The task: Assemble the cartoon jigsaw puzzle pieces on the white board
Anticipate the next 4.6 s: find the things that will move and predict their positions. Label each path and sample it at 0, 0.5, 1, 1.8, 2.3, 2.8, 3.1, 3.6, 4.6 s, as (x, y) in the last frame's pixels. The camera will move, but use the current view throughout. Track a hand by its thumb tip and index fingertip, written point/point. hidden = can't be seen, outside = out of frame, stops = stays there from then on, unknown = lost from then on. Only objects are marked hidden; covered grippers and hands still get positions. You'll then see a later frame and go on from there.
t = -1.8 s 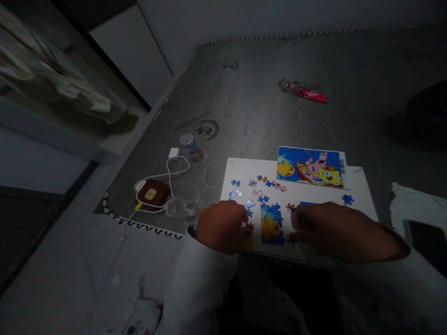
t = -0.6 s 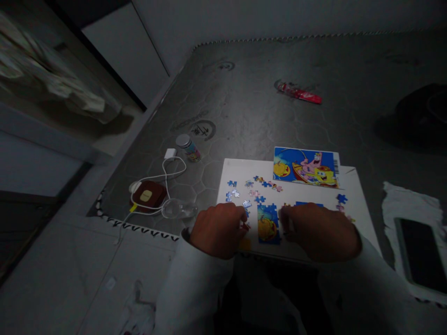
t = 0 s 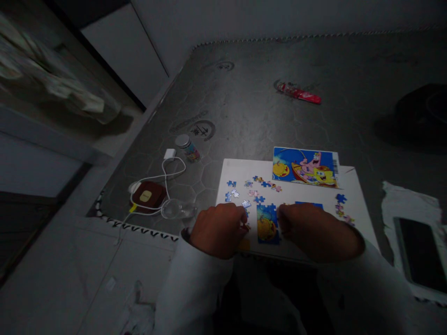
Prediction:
red puzzle piece: (246, 225) (248, 228) (253, 223) (262, 213) (272, 217) (279, 229) (282, 219) (276, 200) (276, 200)
yellow and brown puzzle piece: hidden hidden (278, 228) (289, 194) stops
left hand: (243, 226)/(244, 223) (243, 230)/(244, 226) (244, 227)/(244, 228) (259, 217)/(259, 212) (266, 216)/(265, 207) (270, 239)/(267, 227) (270, 240)/(265, 229) (242, 210)/(237, 210) (218, 224)/(224, 210)
right hand: (288, 228)/(281, 224) (289, 230)/(283, 229) (289, 227)/(281, 227) (295, 195)/(291, 193) (280, 216)/(280, 223) (291, 225)/(291, 233) (289, 215)/(294, 221) (279, 196)/(288, 205) (290, 198)/(297, 210)

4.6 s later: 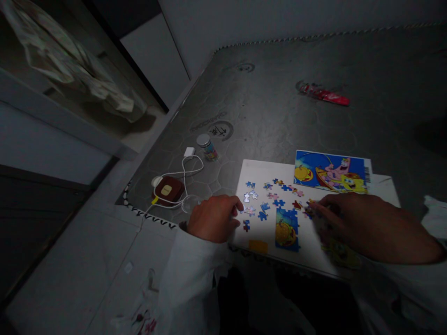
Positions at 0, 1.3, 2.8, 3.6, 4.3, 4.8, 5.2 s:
left hand: (235, 223)/(241, 210) (250, 212)/(250, 209) (242, 200)/(243, 196) (240, 201)/(257, 194) (256, 217)/(276, 209) (251, 214)/(269, 210) (246, 211)/(258, 205)
right hand: (313, 204)/(319, 218) (310, 208)/(317, 219) (313, 208)/(318, 217) (308, 209)/(300, 205) (309, 221)/(295, 204) (314, 211)/(301, 202) (372, 204)/(370, 208)

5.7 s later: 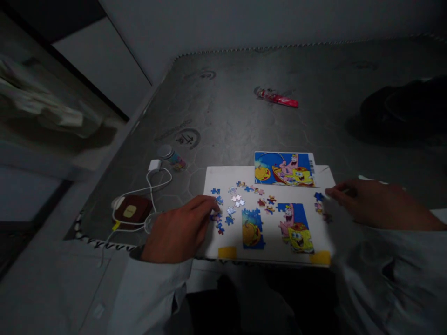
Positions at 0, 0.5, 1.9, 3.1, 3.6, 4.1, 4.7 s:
blue edge puzzle piece: (219, 201) (219, 201) (214, 202) (212, 201) (212, 201) (211, 201) (208, 199)
left hand: (206, 214)/(216, 208) (215, 220)/(214, 210) (205, 216)/(211, 212) (205, 201)/(206, 198) stops
right hand: (332, 188)/(337, 195) (323, 193)/(327, 205) (295, 206)/(303, 217) (280, 212)/(286, 219) (279, 213)/(284, 218) (278, 212)/(284, 216) (281, 209)/(286, 217)

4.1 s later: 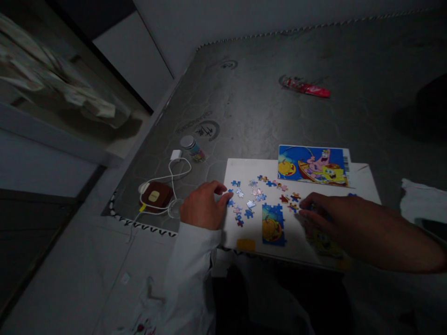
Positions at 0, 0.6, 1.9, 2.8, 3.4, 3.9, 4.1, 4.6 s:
blue edge puzzle piece: (230, 193) (227, 190) (242, 193) (248, 192) (251, 199) (250, 201) (250, 201) (255, 197)
left hand: (228, 193)/(224, 191) (225, 191)/(224, 189) (239, 195)/(243, 191) (246, 191)/(244, 188) (252, 204)/(248, 199) (248, 206)/(250, 202) (247, 206)/(251, 203) (252, 199)/(256, 198)
right hand: (302, 210)/(307, 214) (305, 207)/(310, 216) (308, 205)/(298, 202) (318, 201)/(315, 200) (310, 206)/(305, 206) (295, 209)/(292, 204) (292, 209)/(289, 205) (282, 203)/(280, 201)

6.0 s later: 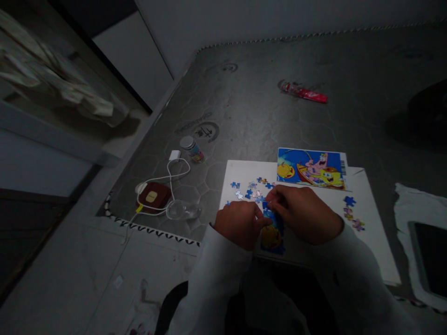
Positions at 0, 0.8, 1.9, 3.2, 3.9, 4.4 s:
left hand: (269, 221)/(259, 221) (269, 220)/(259, 221) (269, 220)/(259, 223) (264, 222)/(256, 221) (229, 199)/(227, 196) (229, 187)/(231, 182)
right hand: (273, 203)/(269, 204) (272, 204)/(269, 201) (275, 200)/(268, 203) (276, 201)/(271, 206) (285, 198)/(285, 199) (282, 198)/(283, 200)

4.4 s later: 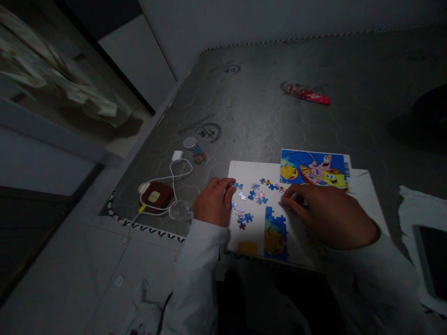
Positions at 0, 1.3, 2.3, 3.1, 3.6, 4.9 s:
blue puzzle piece: (238, 186) (272, 207) (274, 203) (275, 212) stops
left hand: (232, 187)/(234, 182) (267, 204)/(272, 195) (267, 204)/(264, 196) (275, 223)/(267, 212) (275, 223)/(267, 212) (245, 201)/(244, 201)
right hand: (286, 199)/(286, 202) (276, 208)/(277, 214) (282, 195)/(279, 201) (280, 202)/(277, 208) (280, 206)/(273, 207) (299, 198)/(297, 199)

